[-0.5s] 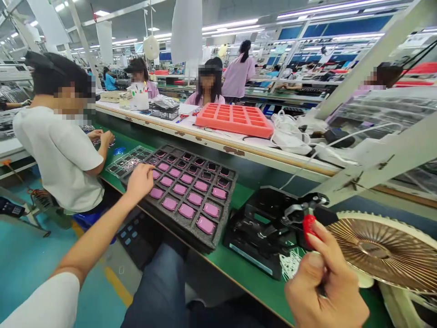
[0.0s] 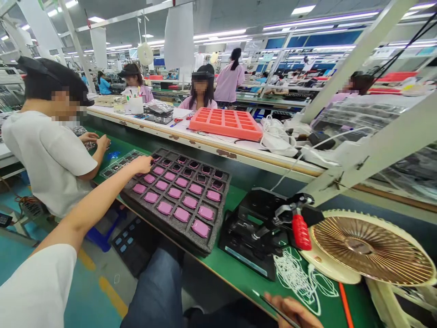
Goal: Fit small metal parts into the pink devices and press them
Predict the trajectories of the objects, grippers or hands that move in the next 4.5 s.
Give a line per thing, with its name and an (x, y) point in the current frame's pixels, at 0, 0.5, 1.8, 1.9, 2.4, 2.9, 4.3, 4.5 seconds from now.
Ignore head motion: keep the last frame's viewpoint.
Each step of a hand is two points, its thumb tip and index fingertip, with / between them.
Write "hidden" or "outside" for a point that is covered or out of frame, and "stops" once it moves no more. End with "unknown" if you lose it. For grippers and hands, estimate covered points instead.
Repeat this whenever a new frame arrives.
pink watch-like device: (152, 163) (175, 215) (216, 279) (216, 280) (216, 281) (225, 289) (222, 326) (223, 322)
black tweezers: hidden (265, 318) outside outside outside outside hidden hidden
left hand: (159, 163)/(158, 158) (174, 203)/(182, 201) (221, 282)/(225, 267) (221, 283)/(225, 268) (220, 284)/(224, 269) (228, 281)/(234, 275) (225, 317)/(225, 305) (223, 316)/(224, 301)

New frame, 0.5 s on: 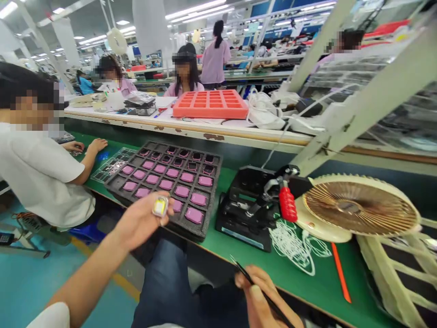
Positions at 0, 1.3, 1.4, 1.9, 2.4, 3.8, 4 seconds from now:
pink watch-like device: (160, 207) (208, 261) (209, 261) (209, 262) (217, 268) (221, 301) (223, 297)
black tweezers: (256, 287) (247, 314) (248, 316) (246, 317) (255, 317) hidden hidden
left hand: (157, 196)/(167, 192) (214, 262)/(217, 247) (214, 263)/(217, 248) (213, 264)/(217, 249) (218, 260)/(226, 253) (222, 292)/(224, 281) (221, 291)/(222, 277)
right hand: (244, 287)/(243, 278) (224, 288)/(220, 274) (225, 289)/(221, 275) (225, 289)/(220, 276) (229, 286)/(229, 280) outside outside

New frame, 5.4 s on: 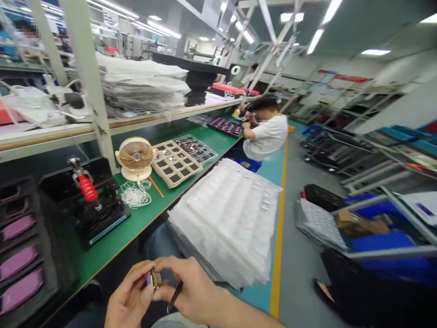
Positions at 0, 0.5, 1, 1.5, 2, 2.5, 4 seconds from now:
pink watch-like device: (153, 279) (158, 271) (162, 264) (160, 286) (132, 283) (134, 280) (113, 230)
black tweezers: (175, 296) (214, 205) (230, 166) (190, 261) (164, 291) (163, 301) hidden
red press lever: (87, 188) (87, 188) (87, 188) (87, 188) (87, 188) (87, 188) (89, 174)
pink back cover: hidden hidden (224, 170) (167, 268) hidden hidden hidden
right hand: (154, 299)/(152, 280) (228, 163)/(232, 161) (222, 171)/(226, 173) (170, 262)/(171, 272) (141, 293)/(135, 286) (144, 291)/(136, 284) (83, 180)/(72, 168)

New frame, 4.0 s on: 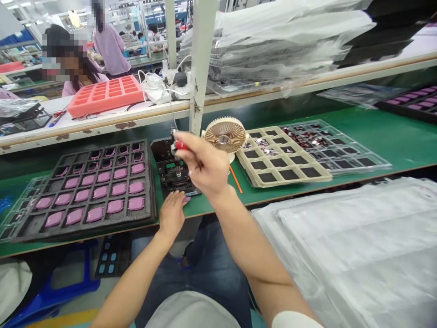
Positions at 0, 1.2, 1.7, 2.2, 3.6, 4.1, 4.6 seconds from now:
pink watch-like device: hidden (185, 190) (51, 184) (53, 187) stops
pink watch-like device: (137, 157) (137, 157) (137, 157) (137, 157) (135, 148) (155, 220) (168, 227)
black tweezers: hidden (198, 205) (155, 175) (100, 137) (221, 208) (198, 239) (204, 248)
red press lever: (182, 145) (181, 156) stops
left hand: (183, 200)/(189, 194) (182, 190)/(185, 178) unknown
right hand: (180, 148)/(175, 135) (180, 197)/(180, 184) (46, 191)/(52, 183) (76, 132)/(96, 139) (232, 195)/(208, 202) (175, 229)/(170, 223) (181, 237)/(173, 231)

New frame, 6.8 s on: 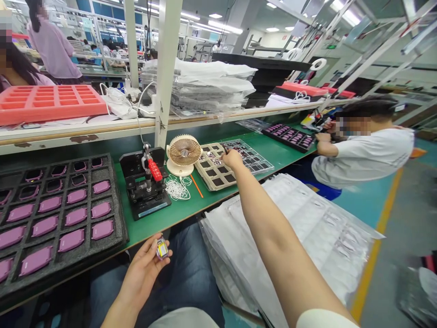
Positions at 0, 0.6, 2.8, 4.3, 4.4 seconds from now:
pink watch-like device: (162, 249) (151, 233) (186, 267) (175, 258) (174, 257)
black tweezers: hidden (171, 254) (368, 246) (202, 282) (202, 282)
left hand: (160, 240)/(161, 233) (149, 235)/(144, 225) (186, 262)/(183, 252) (175, 269)/(172, 246) (175, 269)/(172, 246)
right hand: (220, 149)/(224, 149) (157, 247)/(155, 246) (358, 250)/(369, 255) (183, 268)/(179, 260) (182, 269)/(179, 261)

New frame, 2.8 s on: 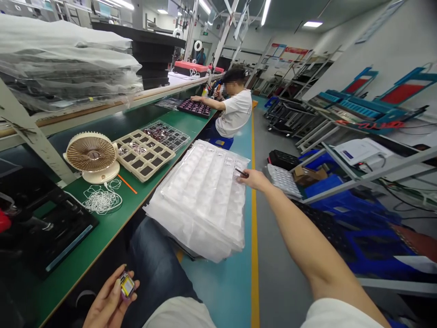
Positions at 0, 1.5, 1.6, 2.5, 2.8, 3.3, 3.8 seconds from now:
pink watch-like device: (127, 285) (91, 300) (88, 301) (86, 291) (83, 300) (65, 293) (76, 249)
black tweezers: (242, 173) (131, 302) (131, 302) (123, 295) (114, 307) (96, 254) (4, 243)
red press lever: (3, 221) (3, 221) (3, 221) (3, 221) (3, 221) (3, 221) (1, 205)
left hand: (121, 283)/(124, 268) (98, 313)/(93, 285) (97, 315)/(93, 285) (82, 295)/(84, 280) (79, 301)/(81, 290) (67, 300)/(72, 276) (80, 247)/(85, 240)
right hand: (239, 178)/(243, 179) (111, 301)/(97, 301) (111, 302)/(98, 303) (104, 292)/(97, 279) (97, 300)/(98, 302) (76, 256)/(94, 269) outside

